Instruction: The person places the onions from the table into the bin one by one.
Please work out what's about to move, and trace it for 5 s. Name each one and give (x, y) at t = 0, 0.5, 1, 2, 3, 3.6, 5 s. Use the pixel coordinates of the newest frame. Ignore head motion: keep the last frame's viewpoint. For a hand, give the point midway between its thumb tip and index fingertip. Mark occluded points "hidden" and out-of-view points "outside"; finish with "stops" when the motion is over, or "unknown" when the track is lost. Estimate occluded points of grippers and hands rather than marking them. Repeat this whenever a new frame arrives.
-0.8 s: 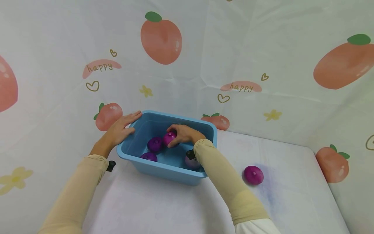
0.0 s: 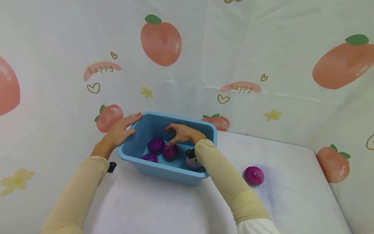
magenta onion: (254, 176) (254, 176) (254, 176) (254, 176) (251, 172) (247, 155) (180, 129)
right hand: (165, 138) (172, 125) (216, 121) (249, 166) (246, 170) (243, 152) (176, 125)

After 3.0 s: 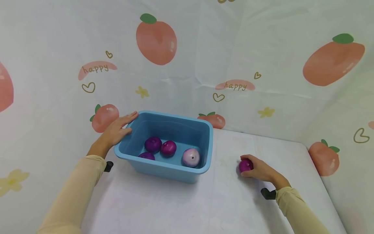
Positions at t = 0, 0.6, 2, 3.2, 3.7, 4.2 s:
magenta onion: (246, 167) (242, 151) (176, 127) (162, 149) (164, 152) (168, 160)
right hand: (241, 166) (238, 148) (173, 123) (156, 146) (158, 150) (159, 150)

